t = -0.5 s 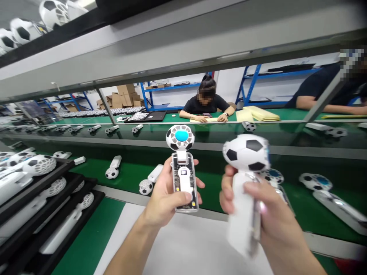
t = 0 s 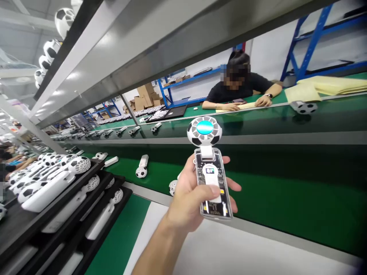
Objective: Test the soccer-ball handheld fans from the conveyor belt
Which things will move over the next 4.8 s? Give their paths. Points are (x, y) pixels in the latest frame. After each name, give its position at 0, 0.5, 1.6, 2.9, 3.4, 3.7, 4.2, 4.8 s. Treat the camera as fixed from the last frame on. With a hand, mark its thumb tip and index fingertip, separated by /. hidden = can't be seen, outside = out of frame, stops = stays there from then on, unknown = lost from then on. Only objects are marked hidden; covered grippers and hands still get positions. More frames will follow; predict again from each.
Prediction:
soccer-ball handheld fan: (209, 168) hidden hidden (198, 181) (208, 183) stops
soccer-ball handheld fan: (327, 194) (303, 177) (277, 181) (336, 209) stops
soccer-ball handheld fan: (174, 186) (174, 186) (174, 186) (244, 181) (245, 163) (247, 163) hidden hidden
soccer-ball handheld fan: (142, 166) (142, 166) (142, 166) (142, 166) (158, 163) (175, 177) (176, 166) hidden

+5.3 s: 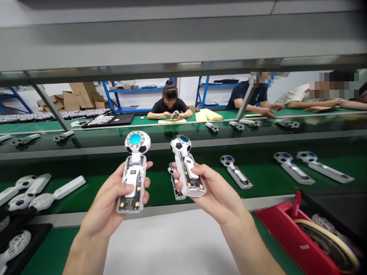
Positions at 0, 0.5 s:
left hand: (138, 182)/(145, 161) (146, 185)/(148, 162)

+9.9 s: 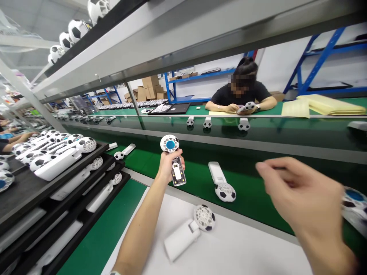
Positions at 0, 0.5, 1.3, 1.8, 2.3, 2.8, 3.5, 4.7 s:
soccer-ball handheld fan: (174, 160) (181, 159) (121, 202) (113, 209) stops
soccer-ball handheld fan: (190, 231) (190, 231) (190, 231) (194, 229) (126, 215) (123, 219) stops
soccer-ball handheld fan: (221, 182) (230, 183) (275, 200) (281, 200) (279, 190) (264, 187) outside (322, 165)
soccer-ball handheld fan: (124, 152) (124, 152) (124, 152) (124, 152) (124, 152) (143, 158) (142, 168) (212, 157)
left hand: (183, 150)/(181, 153) (194, 158)/(186, 159) (127, 204)/(129, 185) (190, 252)/(185, 220) (125, 226)/(127, 210) (157, 156)/(153, 151) (140, 164)/(138, 161) (226, 187)/(215, 155)

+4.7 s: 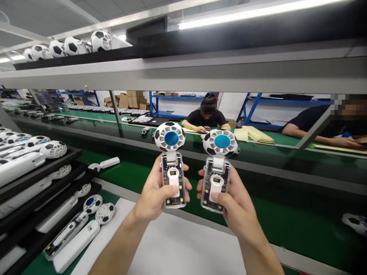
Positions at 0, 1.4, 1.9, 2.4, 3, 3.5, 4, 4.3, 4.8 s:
soccer-ball handheld fan: (217, 170) (210, 169) (229, 177) (247, 185) (207, 188) stops
soccer-ball handheld fan: (172, 164) (180, 168) (152, 172) (147, 169) (159, 169) (161, 172) (165, 173) (167, 175) (168, 175)
left hand: (182, 186)/(179, 164) (190, 187)/(188, 167) (166, 167)/(161, 167) (163, 165)/(158, 165) (174, 166)/(170, 168) (178, 168)/(174, 171) (177, 166)/(174, 169) stops

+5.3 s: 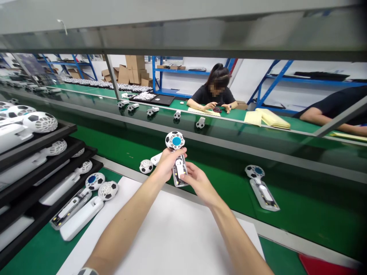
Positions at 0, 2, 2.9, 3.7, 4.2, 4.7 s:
soccer-ball handheld fan: (178, 159) (234, 151) (246, 161) (280, 162) (293, 185) (306, 209)
left hand: (189, 148)/(184, 151) (115, 257)/(114, 225) (148, 204)/(144, 186) (145, 199)/(143, 185) (146, 203)/(145, 186) (184, 221)/(187, 199)
right hand: (180, 173)/(177, 163) (221, 168)/(223, 149) (245, 196)/(240, 147) (279, 190)/(276, 144) unknown

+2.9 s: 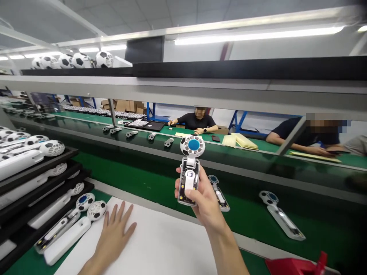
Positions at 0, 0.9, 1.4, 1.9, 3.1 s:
soccer-ball handheld fan: (190, 170) (203, 169) (209, 181) (217, 194) (166, 207)
left hand: (134, 224)/(131, 206) (132, 219)/(130, 205) (132, 222)/(132, 205) (156, 217)/(163, 205) (170, 229)/(169, 206)
right hand: (186, 189)/(189, 162) (198, 182)/(205, 159) unknown

